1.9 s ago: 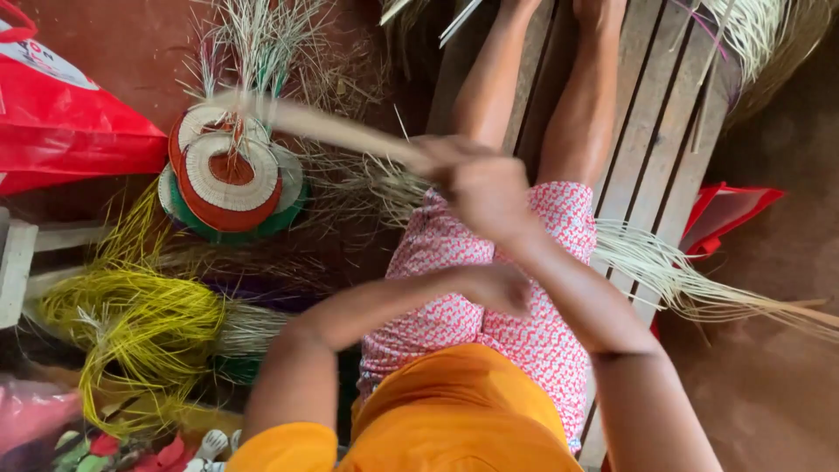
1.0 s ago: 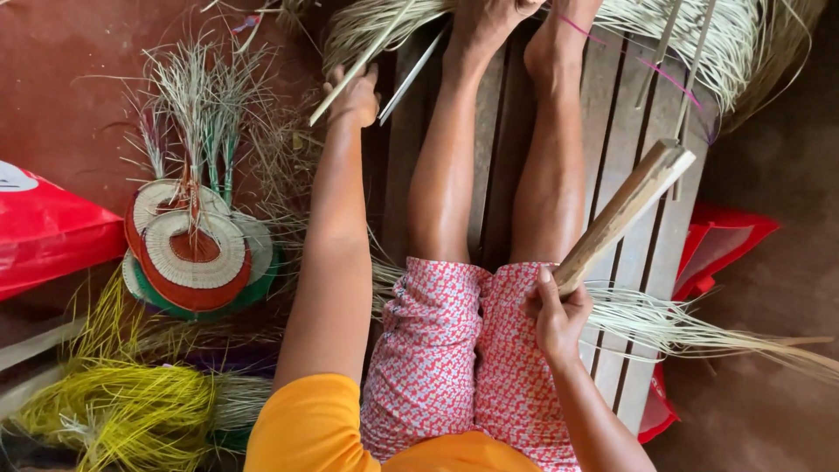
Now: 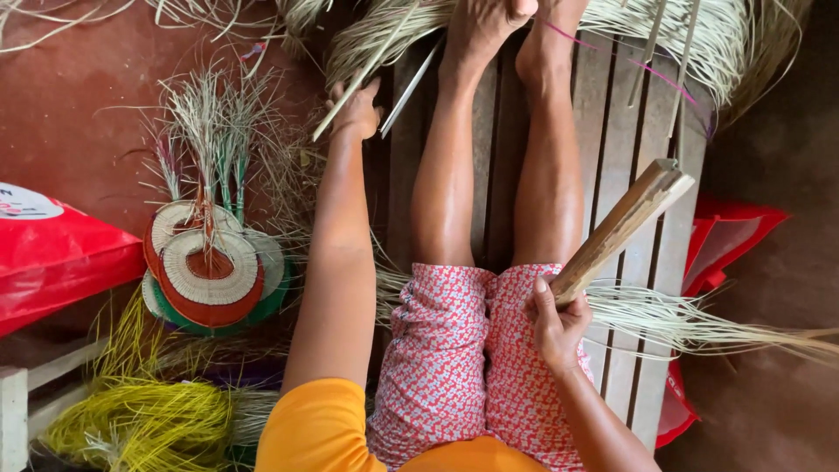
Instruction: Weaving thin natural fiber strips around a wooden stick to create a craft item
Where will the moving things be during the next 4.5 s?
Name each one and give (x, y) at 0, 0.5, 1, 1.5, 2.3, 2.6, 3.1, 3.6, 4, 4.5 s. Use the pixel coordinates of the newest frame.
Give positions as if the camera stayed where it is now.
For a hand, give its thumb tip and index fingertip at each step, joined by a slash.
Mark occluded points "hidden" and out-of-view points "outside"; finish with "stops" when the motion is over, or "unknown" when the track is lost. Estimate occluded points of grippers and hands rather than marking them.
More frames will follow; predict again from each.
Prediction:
flat wooden stick: (616, 237) (628, 231) (620, 259) (501, 315) (413, 319) outside outside (579, 357) (709, 365) (588, 360)
small bunch of pale fiber strips: (370, 66) (382, 71) (329, 159) (323, 132) (410, 258) (372, 303) (91, 418) (293, 441) (752, 303) (599, 363)
left hand: (376, 111)/(376, 82) (342, 143)/(341, 128) (268, 200)/(271, 201) (249, 211)/(244, 208) (399, 392)/(391, 395) (329, 340)/(375, 332) (30, 435)/(33, 454) unknown
right hand: (541, 283)/(544, 286) (549, 277)/(550, 280) (546, 302)/(548, 308) (451, 368)/(453, 378) (400, 383)/(404, 380) outside outside (620, 393)/(623, 383) (658, 347)/(638, 343) (505, 384)/(506, 390)

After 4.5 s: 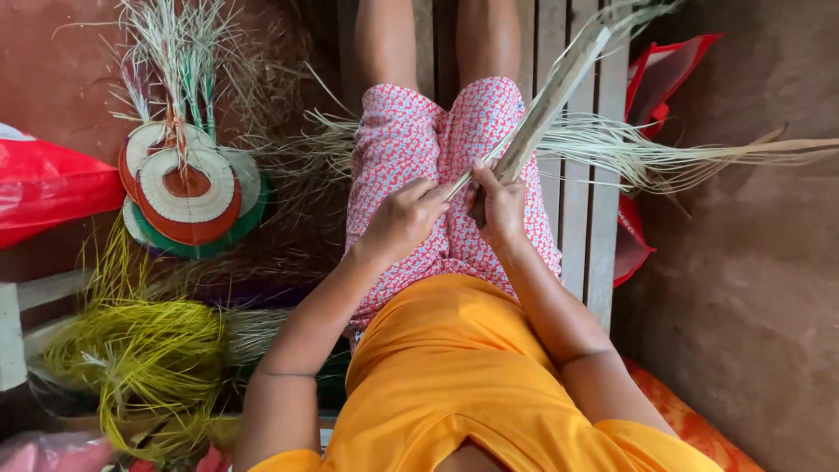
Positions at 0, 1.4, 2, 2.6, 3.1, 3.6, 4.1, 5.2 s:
flat wooden stick: (547, 109) (558, 90) (535, 85) (542, 79) (501, 112) (476, 91) (469, 92) (459, 90)
small bunch of pale fiber strips: (551, 85) (541, 104) (514, 61) (511, 9) (532, 30) (560, 60) (566, 65) (552, 62)
left hand: (447, 207)/(456, 188) (435, 193)/(440, 196) (445, 176)/(442, 188) (428, 137)/(418, 157) (438, 121)/(426, 135) (446, 135)/(436, 138) (443, 130)/(436, 135) (438, 123)/(431, 127)
right hand: (480, 158)/(483, 170) (479, 145)/(483, 160) (474, 143)/(474, 162) (487, 130)/(480, 147) (462, 130)/(461, 150) (449, 143)/(442, 162) (447, 141)/(443, 165) (440, 143)/(441, 166)

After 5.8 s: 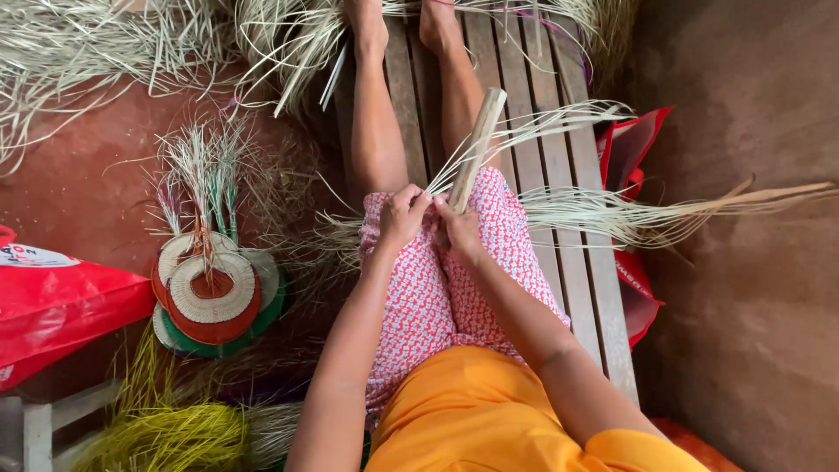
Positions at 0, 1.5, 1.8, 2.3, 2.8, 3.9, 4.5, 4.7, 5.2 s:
flat wooden stick: (476, 153) (621, 136) (414, 142) (394, 166) (558, 108) (553, 113) (382, 187) (417, 152) (555, 120)
small bunch of pale fiber strips: (522, 131) (499, 121) (509, 132) (509, 112) (506, 165) (507, 168) (498, 123) (502, 142) (476, 182)
left hand: (427, 197)/(424, 203) (420, 196)/(416, 211) (425, 219)/(426, 231) (434, 250)/(438, 253) (424, 269)/(431, 283) (426, 278)/(427, 294) (421, 268)/(427, 273) (426, 272)/(431, 283) (383, 299)/(395, 314)
right hand: (436, 197)/(441, 203) (561, 188)/(534, 199) (431, 205)/(433, 217) (427, 216)/(438, 222) (540, 154)/(546, 163) (525, 166)/(532, 177) (415, 241)/(425, 248) (432, 215)/(435, 211) (533, 169)/(539, 186)

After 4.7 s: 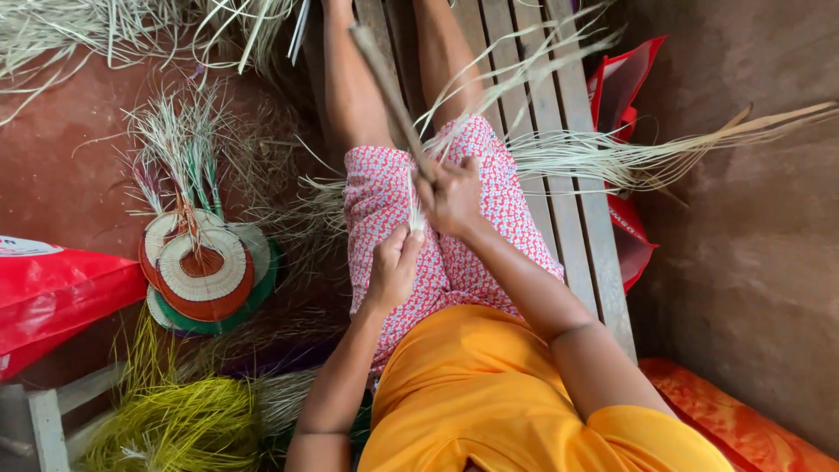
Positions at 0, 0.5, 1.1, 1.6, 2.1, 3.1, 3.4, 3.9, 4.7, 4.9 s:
flat wooden stick: (396, 108) (547, 61) (419, 121) (508, 66) (493, 91) (362, 161) (448, 91) (402, 122) (353, 151) (339, 153)
small bunch of pale fiber strips: (482, 85) (452, 132) (418, 91) stops
single pale fiber strip: hidden hidden (528, 140) (482, 193) (450, 235) (495, 202) (419, 232) (239, 293) (419, 321) (436, 327)
left hand: (414, 237)/(422, 248) (368, 268)/(382, 282) (424, 227)/(431, 223) (420, 258)/(423, 264) (393, 262)/(394, 272) (410, 252)/(411, 261) (363, 302)/(365, 310) (327, 257)/(315, 244) (410, 252)/(409, 255) (410, 269)/(408, 254)
right hand: (418, 176)/(421, 172) (525, 119)/(533, 138) (442, 183)/(442, 179) (509, 131)/(507, 134) (503, 156)/(507, 158) (402, 214)/(418, 223) (452, 143)/(462, 149) (434, 189)/(446, 194) (391, 212)/(409, 215) (385, 212)/(401, 213)

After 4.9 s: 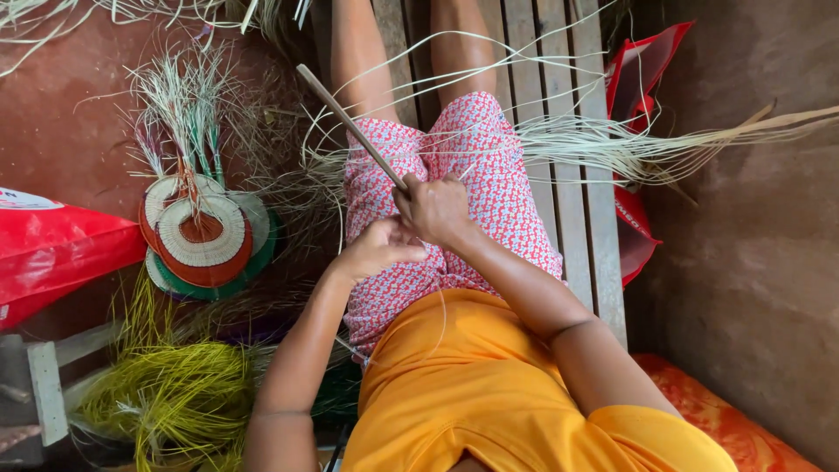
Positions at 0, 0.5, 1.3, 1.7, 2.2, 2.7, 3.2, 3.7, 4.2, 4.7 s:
flat wooden stick: (354, 131) (351, 131) (352, 168) (424, 83) (397, 117) (380, 136) (546, 65) (550, 81) (553, 70) (591, 68)
single pale fiber strip: (442, 315) (373, 349) (390, 330) (400, 292) (345, 280) (394, 278) (452, 240) (430, 234) (473, 219) (411, 245)
left hand: (419, 254)/(417, 239) (409, 244)/(402, 258) (409, 265)/(395, 278) (389, 307)/(367, 327) (349, 260)/(334, 240) (425, 227)/(427, 230) (405, 285)/(402, 293) (390, 262)/(391, 271) (419, 268)/(415, 284) (406, 274)/(404, 278)
right hand: (397, 195)/(413, 197) (405, 189)/(411, 190) (391, 230)/(402, 236) (450, 158)/(452, 162) (440, 176)/(450, 178) (417, 198)/(428, 200) (544, 118)/(544, 117) (545, 142)/(542, 142) (542, 122)/(541, 114) (583, 134)/(573, 126)

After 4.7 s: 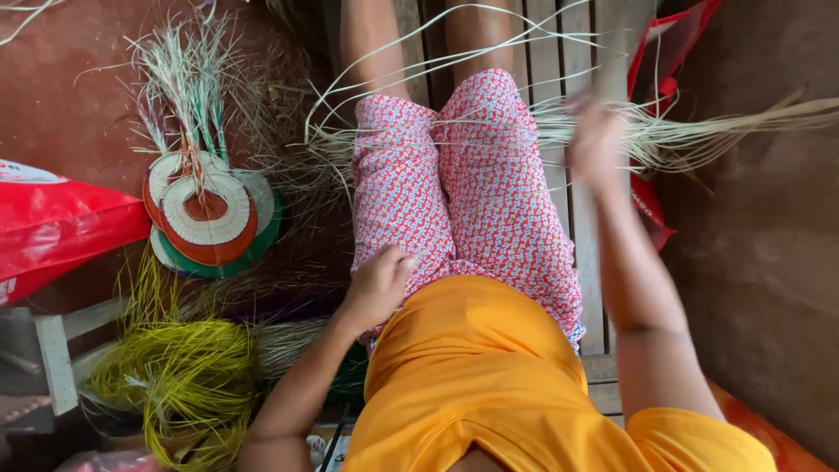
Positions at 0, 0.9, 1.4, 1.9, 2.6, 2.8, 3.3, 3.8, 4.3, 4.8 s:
flat wooden stick: (612, 52) (708, 36) (572, 78) (470, 88) (550, 77) (542, 79) (429, 93) (488, 77) (519, 82) (428, 103)
small bunch of pale fiber strips: (446, 55) (446, 55) (446, 62) (493, 115) (483, 69) (504, 81) (531, 86) (532, 97) (497, 117) (516, 80)
single pale fiber strip: (416, 233) (309, 275) hidden hidden hidden hidden hidden hidden hidden hidden
left hand: (412, 263)/(410, 267) (252, 256)/(241, 241) (347, 158)/(341, 150) (413, 178)/(406, 177) (408, 183)/(406, 167) (405, 175)/(408, 191) (421, 201)/(421, 203) (424, 219)/(419, 225) (403, 221)/(400, 227) (429, 223)/(425, 227)
right hand: (600, 123)/(590, 114) (649, 101)/(641, 105) (529, 154)/(522, 165) (440, 165)/(442, 172) (497, 127)/(489, 144) (502, 136)/(492, 151) (433, 171)/(437, 179) (487, 126)/(490, 130) (510, 136)/(508, 133) (441, 162)/(449, 164)

